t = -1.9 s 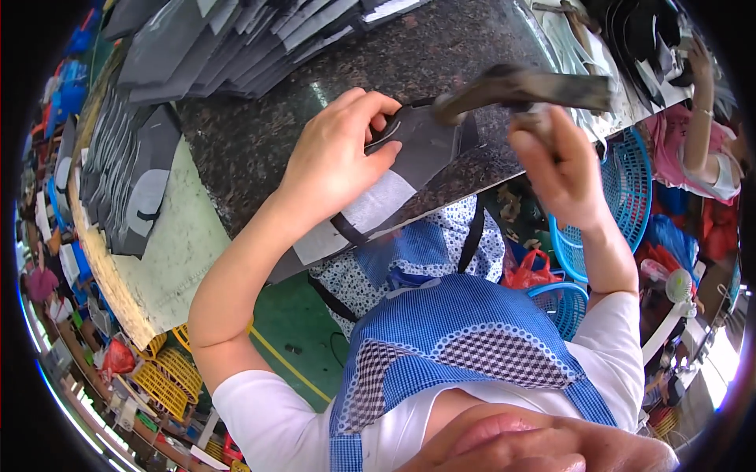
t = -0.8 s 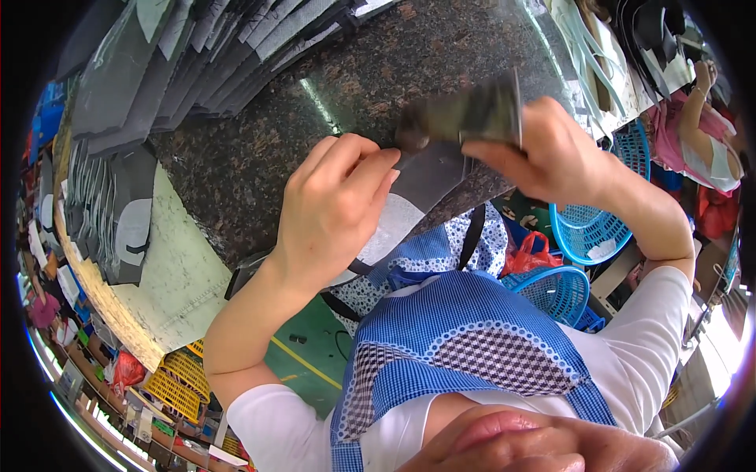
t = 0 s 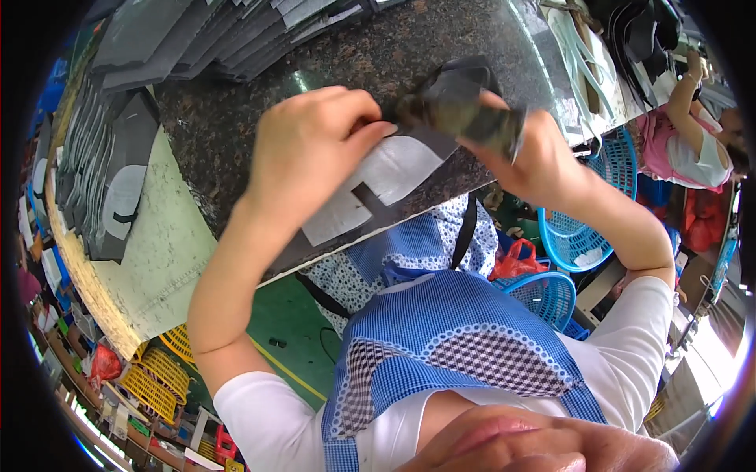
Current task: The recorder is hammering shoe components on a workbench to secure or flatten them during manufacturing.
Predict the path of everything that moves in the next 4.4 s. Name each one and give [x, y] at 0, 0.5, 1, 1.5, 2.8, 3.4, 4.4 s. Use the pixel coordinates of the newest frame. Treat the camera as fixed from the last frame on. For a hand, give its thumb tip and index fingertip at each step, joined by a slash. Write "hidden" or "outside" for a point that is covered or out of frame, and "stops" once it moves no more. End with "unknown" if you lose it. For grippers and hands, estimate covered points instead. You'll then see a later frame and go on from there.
metal hammer with wooden handle: [475, 122] [474, 82] [433, 65] [440, 130] [441, 180] [392, 195] [472, 179]
gray shoe upper with white patch: [380, 177] [390, 183] [397, 164] [419, 156] [434, 111] [435, 112] [361, 194]
left hand: [377, 141]/[369, 128] [353, 175]/[354, 165] [353, 177]/[350, 173] [373, 170]/[367, 163] [336, 212]/[320, 196] [321, 213]/[314, 210] [350, 286]/[331, 273]
right hand: [472, 131]/[481, 112] [444, 141]/[453, 117] [437, 122]/[451, 106] [443, 143]/[457, 125] [422, 201]/[414, 182] [400, 197]/[413, 185] [458, 204]/[450, 194]

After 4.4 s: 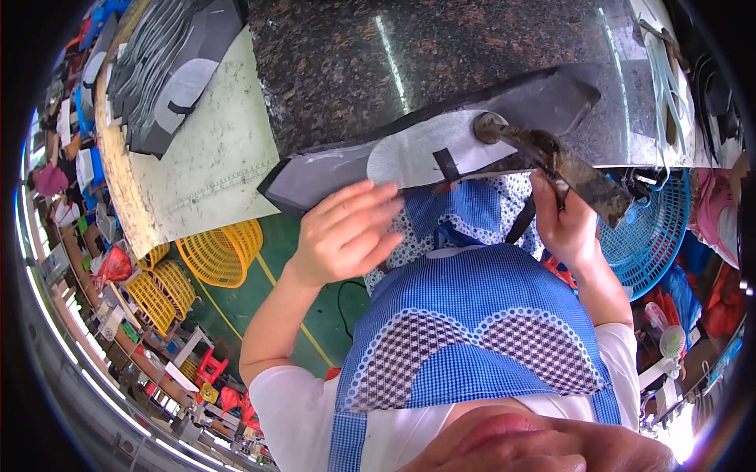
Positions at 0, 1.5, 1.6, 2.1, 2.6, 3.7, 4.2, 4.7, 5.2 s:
metal hammer with wooden handle: [553, 159] [624, 72] [628, 75] [621, 66] [596, 106] [547, 142] [606, 64] [584, 107] [512, 162]
gray shoe upper with white patch: [184, 85] [180, 94] [192, 96] [390, 188] [458, 148] [469, 153] [474, 154] [466, 142] [445, 156]
left hand: [399, 231]/[384, 212] [198, 89]/[170, 82] [214, 103]/[189, 97] [409, 203]/[427, 113] [503, 95]/[508, 70] [476, 123]/[484, 101] [474, 127]/[473, 105] [444, 131]/[452, 102] [422, 140]/[433, 113]
right hand: [532, 180]/[528, 166] [610, 97]/[604, 98] [614, 97]/[606, 98] [621, 101]/[604, 94] [587, 134]/[600, 131] [558, 148]/[568, 125] [579, 114]/[586, 98] [573, 134]/[571, 112] [530, 159]/[545, 138]

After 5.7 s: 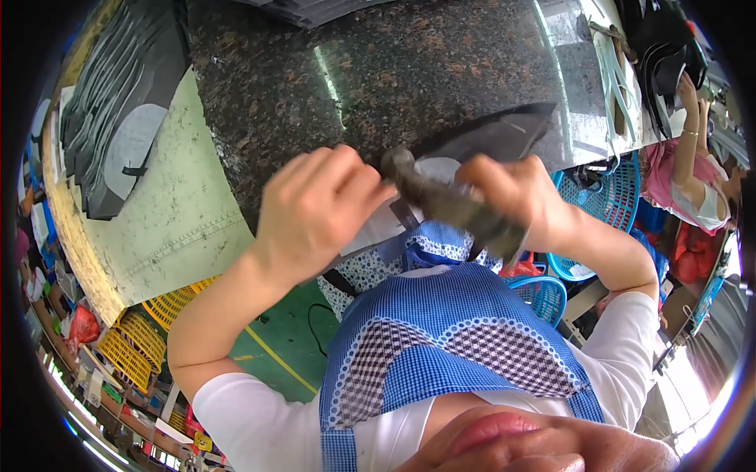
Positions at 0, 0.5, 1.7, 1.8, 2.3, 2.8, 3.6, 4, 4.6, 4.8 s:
metal hammer with wooden handle: [455, 203] [543, 39] [473, 153] [474, 148] [458, 141] [612, 44] [609, 51] [599, 44] [627, 76] [559, 99]
gray shoe upper with white patch: [413, 189] [444, 141] [481, 105] [482, 107] [475, 110] [512, 83] outside stops
gray shoe upper with white patch: [137, 139] [137, 139] [137, 139] [137, 139] [137, 139] [137, 139] [137, 139] [129, 139] [390, 169] [402, 177]
left hand: [369, 194]/[364, 181] [406, 152]/[399, 148] [380, 165]/[377, 150] [378, 173]/[371, 156] [372, 183]/[360, 175] [481, 158]/[511, 89] [184, 75]/[142, 49] [145, 146]/[126, 150] [431, 120]/[421, 108] [441, 113]/[448, 77]
right hand: [470, 191]/[465, 175] [510, 113]/[512, 84] [473, 165]/[487, 142] [466, 172]/[483, 154] [455, 173]/[453, 148] [592, 55]/[586, 75] [593, 69]/[583, 78] [581, 65]/[574, 63] [595, 99]/[587, 98] [546, 134]/[554, 122]

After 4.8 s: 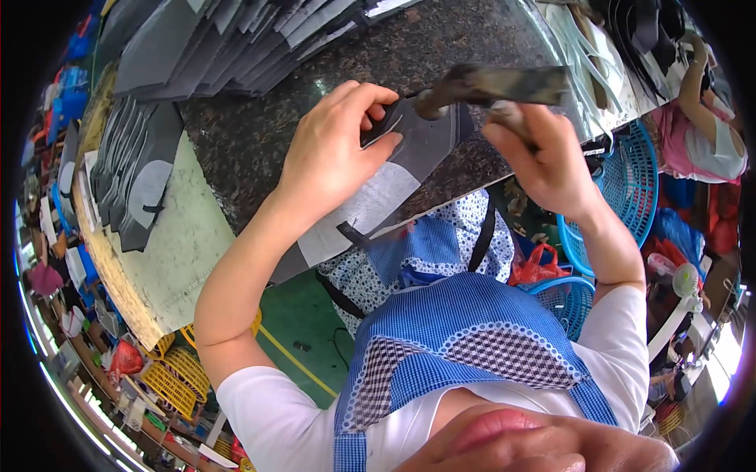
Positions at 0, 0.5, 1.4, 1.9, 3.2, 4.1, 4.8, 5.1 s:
metal hammer with wooden handle: [499, 92] [450, 69] [467, 110] [444, 178] [458, 88] [441, 176] [447, 160] [412, 220]
gray shoe upper with white patch: [369, 206] [385, 198] [382, 216] [370, 233] [409, 164] [433, 122] [423, 120] [423, 127]
left hand: [393, 140]/[392, 105] [395, 141]/[399, 123] [369, 205]/[366, 185] [354, 217]/[347, 196] [372, 177]/[373, 160] [371, 187]/[363, 172] [363, 205]/[343, 201] [361, 209]/[346, 215]
right hand: [494, 133]/[502, 118] [467, 107]/[480, 88] [459, 167]/[460, 138] [443, 200]/[439, 182] [449, 129]/[460, 106] [454, 176]/[449, 154] [433, 188]/[425, 164] [422, 208]/[421, 189]

